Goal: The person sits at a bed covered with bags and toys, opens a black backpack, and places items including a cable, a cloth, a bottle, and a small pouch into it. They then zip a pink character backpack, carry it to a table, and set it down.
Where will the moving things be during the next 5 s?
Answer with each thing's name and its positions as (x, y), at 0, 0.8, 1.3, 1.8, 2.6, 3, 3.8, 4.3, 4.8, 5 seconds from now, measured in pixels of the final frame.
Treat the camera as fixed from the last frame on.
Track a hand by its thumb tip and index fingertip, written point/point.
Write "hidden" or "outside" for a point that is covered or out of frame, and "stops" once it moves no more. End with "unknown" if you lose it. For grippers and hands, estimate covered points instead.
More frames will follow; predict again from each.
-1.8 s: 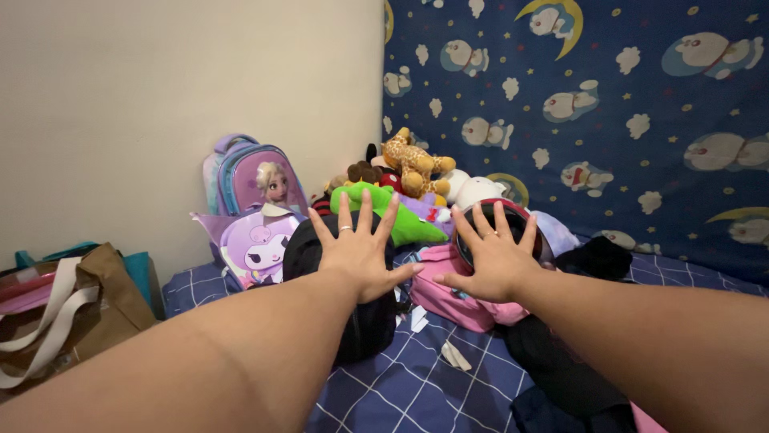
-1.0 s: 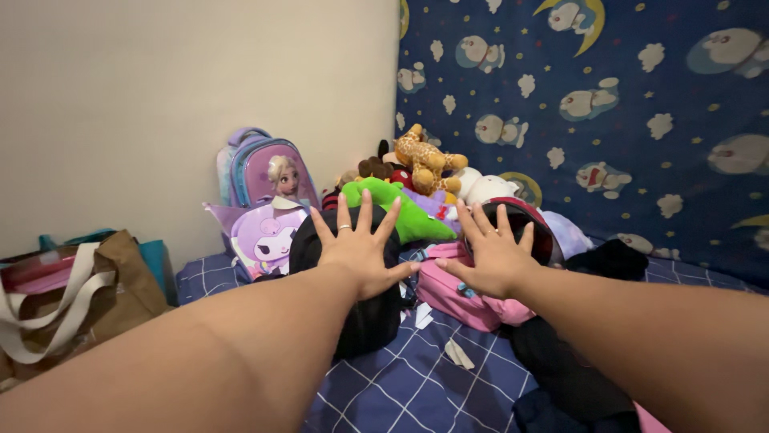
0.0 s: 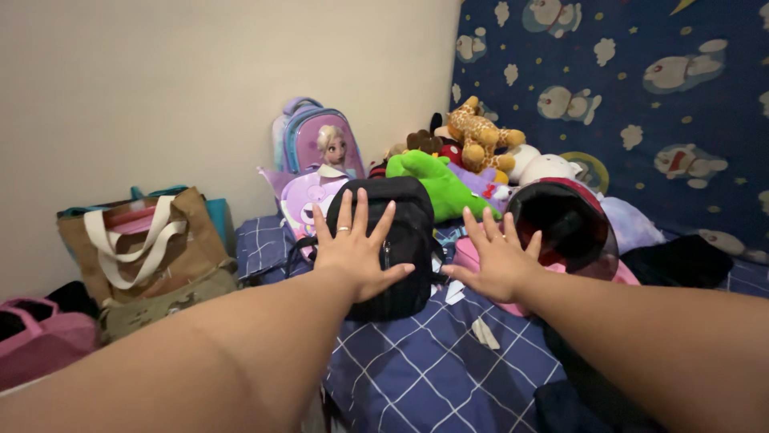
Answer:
black backpack: (390, 249) (390, 249) (390, 249) (390, 249) (390, 249) (390, 249) (390, 249) (390, 249) (390, 249) (366, 255)
left hand: (410, 269)/(390, 203) (220, 378)/(200, 283) outside/(189, 346) outside unknown
right hand: (445, 273)/(468, 211) (416, 347)/(467, 276) outside/(469, 355) outside/(366, 386) outside outside/(83, 357) (396, 374)/(458, 285) (389, 305)/(461, 239) (425, 280)/(444, 251) (420, 283)/(428, 258)

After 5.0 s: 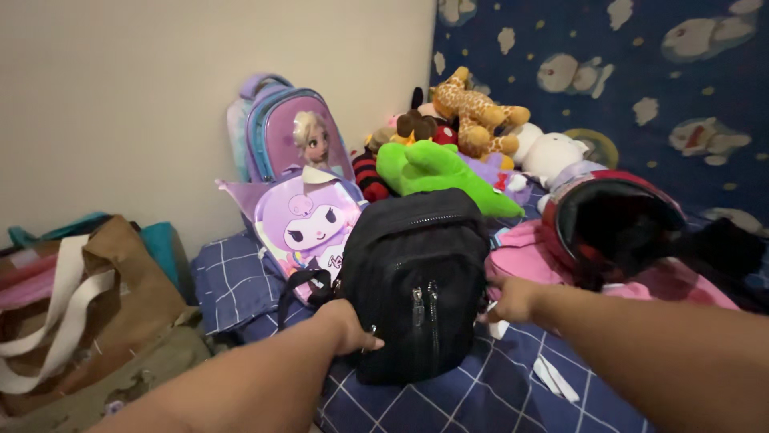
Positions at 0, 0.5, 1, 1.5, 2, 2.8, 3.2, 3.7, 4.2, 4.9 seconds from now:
black backpack: (416, 286) (434, 258) (466, 254) (503, 245) (537, 176) (528, 213) (514, 222) (496, 290) (490, 291) (484, 301)
left hand: (380, 350)/(350, 329) (382, 276)/(372, 280) (426, 216)/(390, 212) (423, 174)/(415, 171) (446, 95)/(442, 86) (442, 123)/(437, 112) (435, 140)/(430, 126) (440, 228)/(440, 219) (432, 253)/(433, 248) (392, 342)/(390, 327)
right hand: (484, 321)/(488, 282) (486, 253)/(486, 254) (518, 210)/(520, 220) (589, 198)/(557, 198) (662, 118)/(622, 123) (640, 168)/(593, 171) (620, 178)/(582, 191) (569, 265)/(575, 268) (548, 296)/(544, 296) (552, 318)/(552, 313)

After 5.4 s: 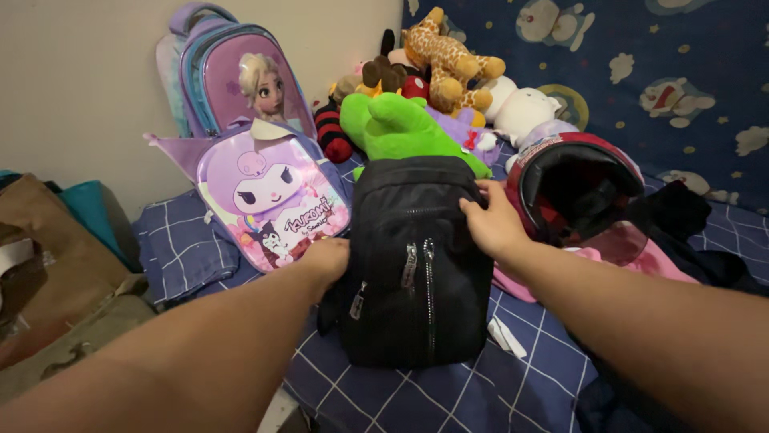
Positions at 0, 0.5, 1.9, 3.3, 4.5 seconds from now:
left hand: (343, 259)/(356, 259) (352, 246)/(348, 262) (402, 166)/(382, 184) (433, 236)/(439, 244) (397, 286)/(397, 280)
right hand: (465, 203)/(474, 188) (492, 224)/(483, 232) (403, 165)/(406, 172) (463, 209)/(458, 221) (442, 268)/(438, 271)

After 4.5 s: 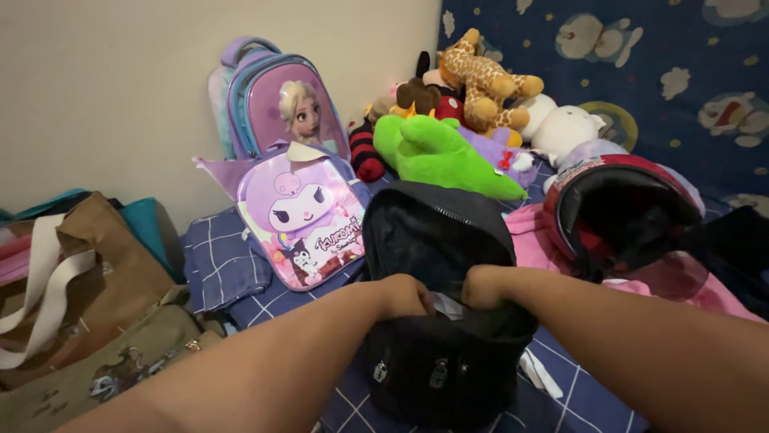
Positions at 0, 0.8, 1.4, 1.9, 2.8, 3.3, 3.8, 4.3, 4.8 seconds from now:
black backpack: (442, 310) (442, 331) (442, 331) (442, 331) (446, 320) (443, 317) (440, 311) stops
small silver tin with window lid: hidden (470, 230) (497, 279) (514, 242) outside hidden hidden hidden hidden
left hand: (424, 321)/(425, 313) (415, 198)/(427, 205) (449, 245)/(458, 221) (435, 198)/(435, 186) (438, 257)/(438, 260) (432, 270)/(432, 275) (395, 274)/(399, 275) (391, 267)/(407, 247) (420, 238)/(418, 255)
right hand: (473, 302)/(469, 304) (489, 203)/(487, 199) (501, 213)/(490, 217) (513, 205)/(506, 194) outside (589, 343)/(590, 331) (466, 279)/(457, 260) (442, 249)/(445, 254) (438, 207)/(431, 214)

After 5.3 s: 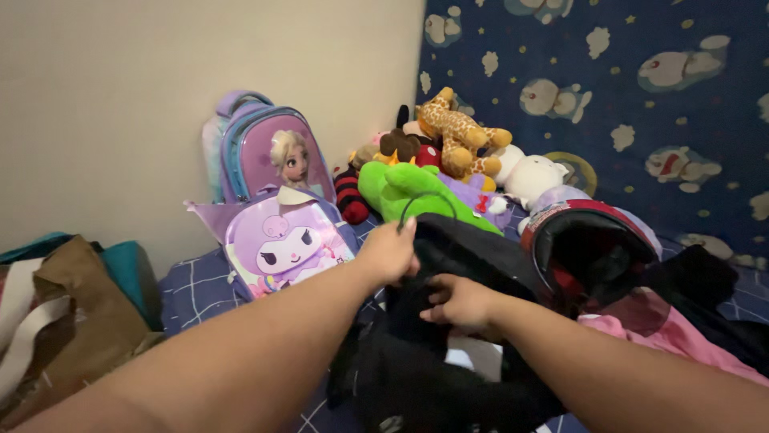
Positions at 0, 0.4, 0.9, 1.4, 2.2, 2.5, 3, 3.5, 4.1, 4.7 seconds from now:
black cable: (418, 207) (450, 171) (450, 150) (410, 199) (452, 174) (545, 235) (630, 418) (547, 349) (511, 243) (468, 278)
left hand: (411, 221)/(413, 246) (447, 104)/(448, 130) (409, 91)/(443, 127) (335, 178)/(355, 188) (400, 162)/(420, 173) (513, 235)/(539, 240) outside (569, 291)/(559, 300) (434, 192)/(438, 200) (427, 144)/(450, 149)
right hand: (422, 316)/(427, 284) (417, 279)/(410, 287) (425, 245)/(415, 270) (487, 178)/(482, 191) (549, 151)/(536, 161) (590, 211)/(598, 225) (638, 414)/(639, 403) (580, 334)/(581, 335) (534, 200)/(532, 217) (459, 209)/(447, 243)

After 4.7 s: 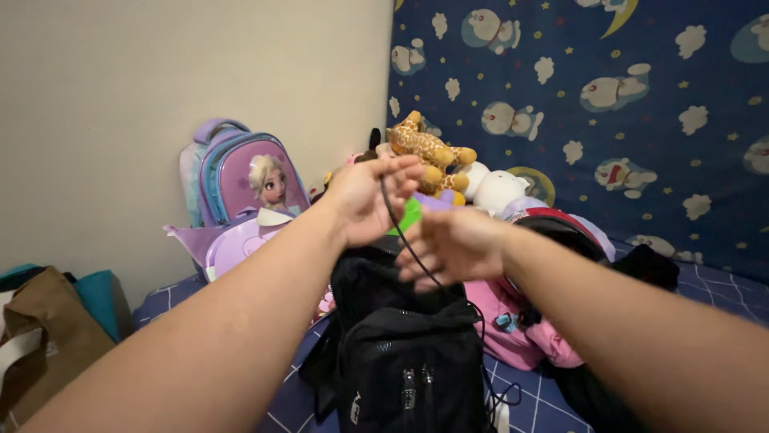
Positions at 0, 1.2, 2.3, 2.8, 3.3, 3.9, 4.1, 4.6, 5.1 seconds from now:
black cable: (433, 277) (384, 208) (392, 202) (397, 216) (396, 202) (384, 215) (371, 194) (406, 201) (417, 212)
left hand: (388, 159)/(408, 162) (369, 176)/(391, 173) (372, 144)/(373, 135) (407, 201)/(422, 203) (396, 166)/(401, 172) (380, 188)/(399, 190) (352, 168)/(372, 169) (395, 166)/(373, 172) (411, 189)/(405, 200)
right hand: (420, 216)/(412, 246) (399, 226)/(405, 235) (406, 228)/(421, 262) (421, 174)/(416, 191) (408, 247)/(438, 280) (392, 190)/(397, 206) (390, 206)/(392, 220) (407, 236)/(415, 242) (429, 176)/(426, 174)

